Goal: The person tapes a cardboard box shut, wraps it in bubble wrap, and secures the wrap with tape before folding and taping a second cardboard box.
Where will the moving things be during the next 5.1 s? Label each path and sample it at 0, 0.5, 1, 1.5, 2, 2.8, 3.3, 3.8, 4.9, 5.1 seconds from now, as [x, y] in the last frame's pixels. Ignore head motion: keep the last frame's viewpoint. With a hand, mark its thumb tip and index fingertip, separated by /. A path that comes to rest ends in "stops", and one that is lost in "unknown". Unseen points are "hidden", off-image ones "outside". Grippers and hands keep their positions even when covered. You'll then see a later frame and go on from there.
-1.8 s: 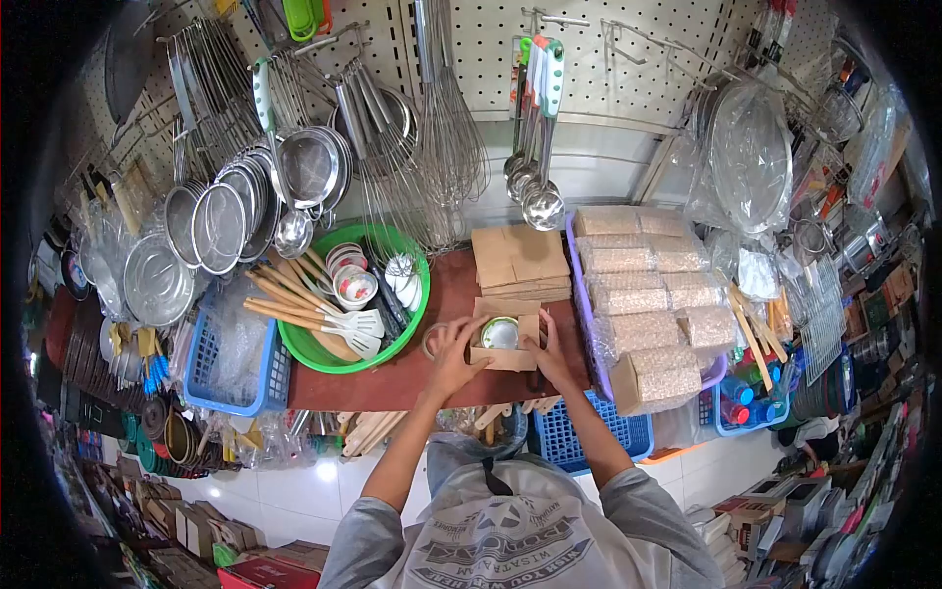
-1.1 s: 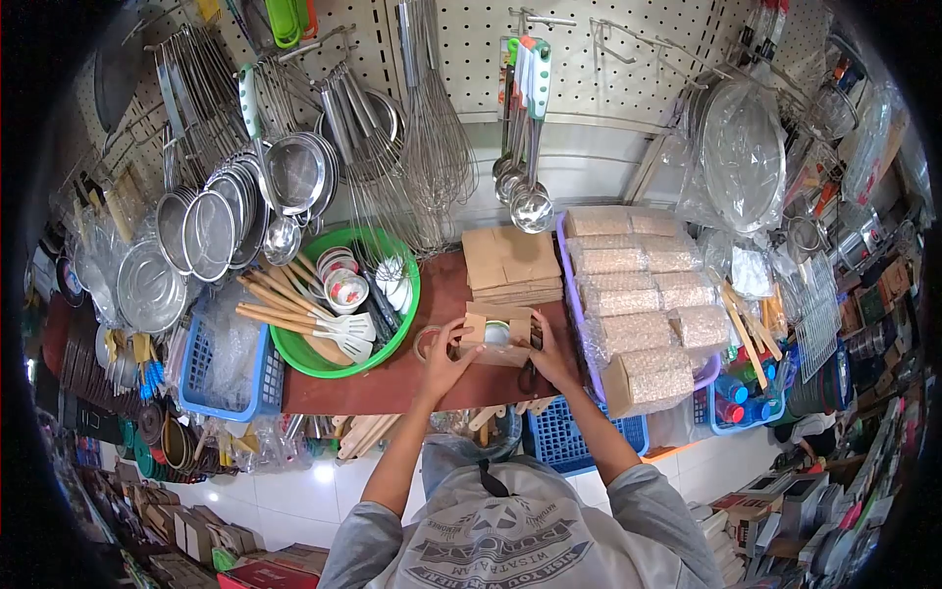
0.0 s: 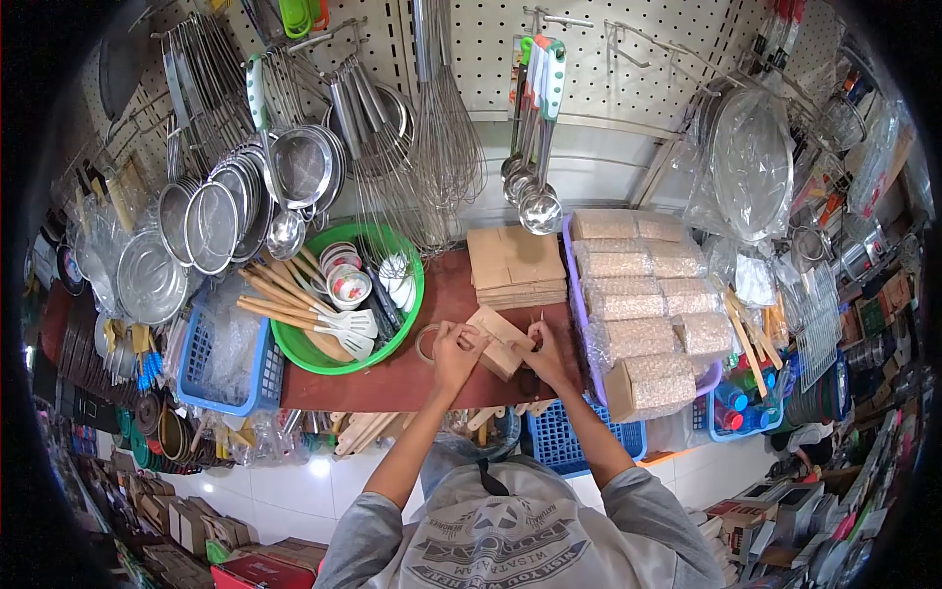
small brown cardboard box: [496, 342] [484, 348] [477, 350] [471, 355] stops
roll of clear tape: [431, 345] [431, 345] [431, 344] [433, 349] [465, 326] [480, 360] [473, 350] stops
left hand: [488, 341]/[473, 335] [483, 349]/[470, 328] [446, 355]/[439, 336] [439, 355]/[433, 348] [459, 336]/[467, 340] [473, 354]/[467, 360] [472, 343]/[478, 321] [465, 336]/[480, 328] [473, 346]/[481, 328] [465, 344]/[476, 324]
right hand: [512, 344]/[529, 336] [487, 358]/[502, 329] [480, 361]/[486, 312] [474, 367]/[487, 320] [472, 371]/[493, 319] [476, 364]/[489, 361] [486, 349]/[489, 370] [483, 362]/[488, 377] stops

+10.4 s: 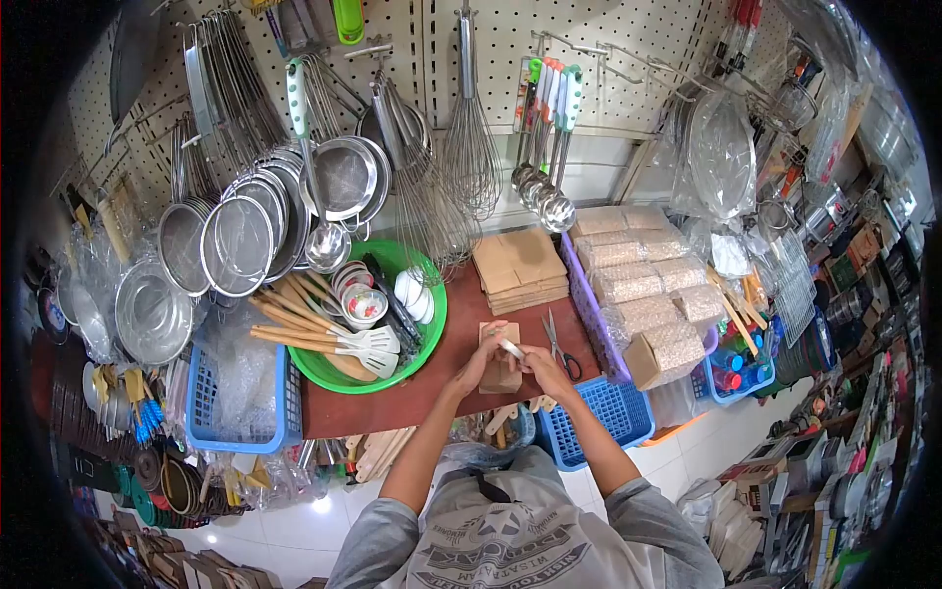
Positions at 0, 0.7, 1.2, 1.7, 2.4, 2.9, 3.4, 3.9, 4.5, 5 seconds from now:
left hand: [499, 337]/[505, 325] [506, 340]/[510, 330] [504, 338]/[508, 328] [502, 338]/[510, 335] [509, 338]/[515, 347] [498, 339]/[516, 352] [504, 340]/[517, 343] [502, 338]/[509, 331] [494, 333]/[516, 338] [502, 336]/[509, 329]

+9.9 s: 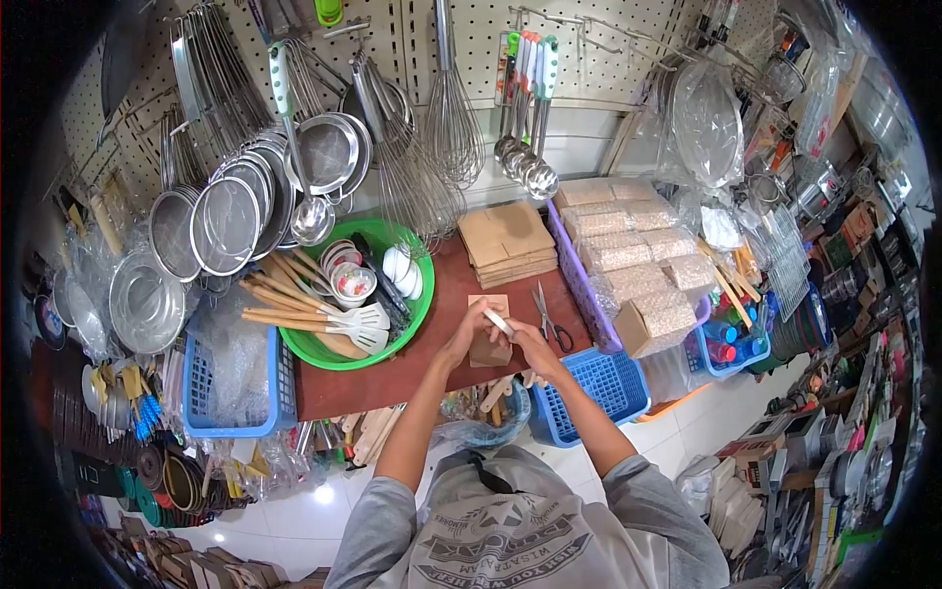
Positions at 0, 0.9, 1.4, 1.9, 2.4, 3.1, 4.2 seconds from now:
left hand: [487, 304]/[505, 308] [486, 303]/[509, 309] [480, 300]/[503, 302] [506, 313]/[499, 300] [499, 307]/[500, 296] [476, 304]/[488, 295] [481, 303]/[490, 295]
right hand: [511, 333]/[501, 343] [519, 320]/[521, 335] [517, 320]/[512, 334] [515, 314]/[521, 330] stops

